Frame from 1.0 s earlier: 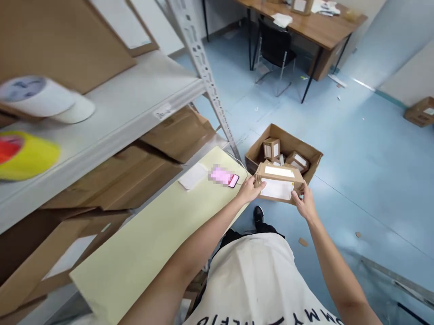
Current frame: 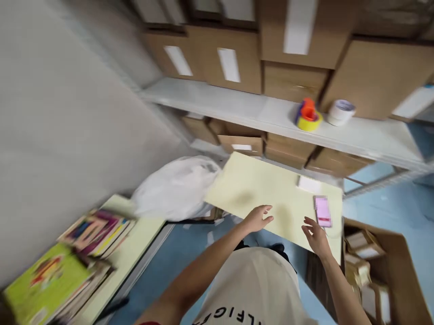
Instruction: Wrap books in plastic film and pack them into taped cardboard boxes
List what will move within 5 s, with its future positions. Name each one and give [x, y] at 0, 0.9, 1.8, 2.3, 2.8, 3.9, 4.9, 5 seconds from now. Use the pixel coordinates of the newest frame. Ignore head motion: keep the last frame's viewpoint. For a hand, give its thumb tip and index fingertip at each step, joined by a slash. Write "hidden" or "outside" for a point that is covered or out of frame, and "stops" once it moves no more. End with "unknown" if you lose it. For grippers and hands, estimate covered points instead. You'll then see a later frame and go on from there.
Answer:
small pink book: hidden [28, 250] [26, 255] [34, 254] [32, 250] [202, 206] [227, 173] [228, 172]
left hand: [272, 219]/[272, 210] [142, 254]/[145, 247] [42, 259]/[50, 248] [50, 255]/[63, 246] unknown
right hand: [302, 226]/[302, 220] [168, 235]/[164, 237] [94, 244]/[106, 229] [91, 242]/[105, 235] [91, 232]/[104, 222] [230, 200]/[238, 201] [253, 174]/[255, 172] [253, 175]/[254, 172]

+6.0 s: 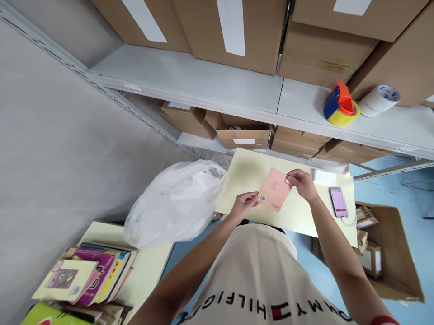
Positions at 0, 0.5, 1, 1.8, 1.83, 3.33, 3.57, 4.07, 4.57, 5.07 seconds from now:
small pink book: [275, 190] [272, 190] [272, 188] [256, 180] [254, 179] [245, 165] stops
orange and blue tape dispenser with yellow tape: [341, 106] [341, 106] [341, 106] [341, 106] [341, 106] [341, 106] [341, 106] [341, 106] [338, 106] [329, 174]
left hand: [261, 195]/[262, 194] [256, 195]/[253, 196] [262, 196]/[262, 194] [244, 186]/[244, 181] [243, 185]/[243, 180] [235, 175]/[238, 166] [235, 175]/[238, 167] [268, 153]/[269, 148] [334, 99]/[334, 99] [319, 186]/[315, 175]
right hand: [286, 177]/[287, 177] [289, 177]/[283, 176] [277, 177]/[274, 178] [264, 182]/[265, 181] [262, 181]/[263, 181] [249, 175]/[249, 170] [248, 174]/[252, 170] [309, 153]/[310, 151] [344, 106]/[345, 106] [330, 188]/[340, 177]

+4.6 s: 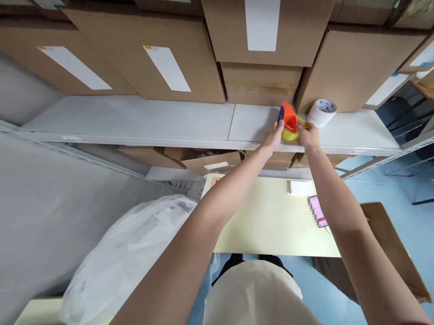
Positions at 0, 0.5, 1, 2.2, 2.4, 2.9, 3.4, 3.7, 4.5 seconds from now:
orange and blue tape dispenser with yellow tape: [290, 123] [294, 191] [291, 216] stops
white translucent plastic film sheet: hidden hidden hidden hidden hidden [167, 223] [146, 237] [158, 220] [218, 210]
left hand: [281, 119]/[285, 117] [282, 209]/[281, 195] [283, 220]/[283, 217] [193, 236]/[192, 229] [157, 247]/[154, 238] [144, 248]/[153, 245] [135, 249]/[129, 253] [131, 246]/[131, 238] [142, 200]/[153, 195]
right hand: [295, 121]/[298, 120] [298, 205]/[308, 191] [293, 227]/[299, 217] [219, 238]/[225, 216] [184, 246]/[186, 234] [166, 241]/[158, 244] [143, 235]/[144, 239] [157, 222]/[159, 222] unknown

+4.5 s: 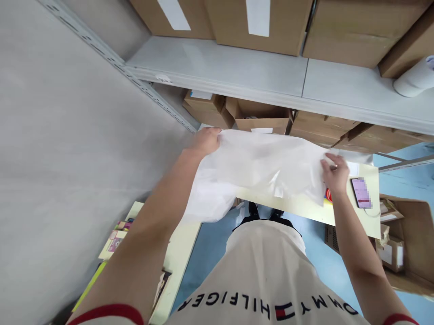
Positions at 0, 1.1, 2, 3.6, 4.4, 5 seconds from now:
small pink book: [263, 152] [263, 152] [263, 152] [303, 192] [296, 184] [302, 191]
white translucent plastic film sheet: [268, 165] [277, 189] [270, 185] [270, 185] [275, 184] [280, 187]
left hand: [216, 139]/[222, 138] [272, 196]/[268, 178] [256, 158]/[259, 156] [298, 206]/[299, 196] [287, 184]/[286, 189] [296, 194]/[293, 191]

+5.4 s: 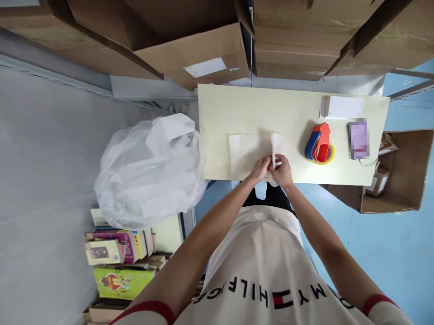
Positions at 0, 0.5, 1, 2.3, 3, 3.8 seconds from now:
small pink book: [275, 152] [269, 154] [264, 143] [211, 105] [216, 110] [216, 110]
white translucent plastic film sheet: [254, 154] [255, 155] [260, 146] [212, 105] [216, 110] [216, 110]
left hand: [271, 155]/[278, 161] [264, 161]/[264, 160] [256, 154]/[258, 149] [223, 131]/[213, 119] [204, 241]/[196, 231] outside
right hand: [268, 166]/[273, 156] [274, 166]/[280, 157] [258, 161]/[266, 151] [228, 134]/[229, 120] [207, 219]/[207, 210] outside

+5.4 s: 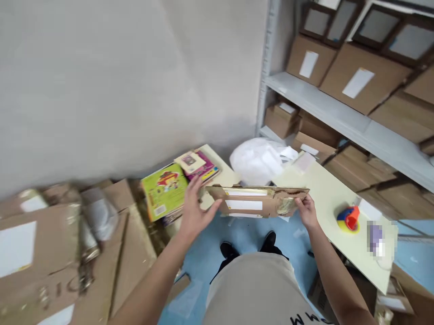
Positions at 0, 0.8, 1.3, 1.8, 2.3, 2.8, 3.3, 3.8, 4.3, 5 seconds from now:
orange and blue tape dispenser with yellow tape: [349, 219] [349, 219] [349, 219] [349, 219] [349, 219] [349, 219] [349, 219] [350, 217] [352, 203] [344, 202]
foldable cardboard box with white labels and old tape: [256, 201] [369, 172] [365, 145] [362, 162] [361, 166] [355, 169] [347, 176] [349, 177] [344, 178] [348, 169]
right hand: [296, 198]/[295, 195] [355, 202]/[357, 200] unknown

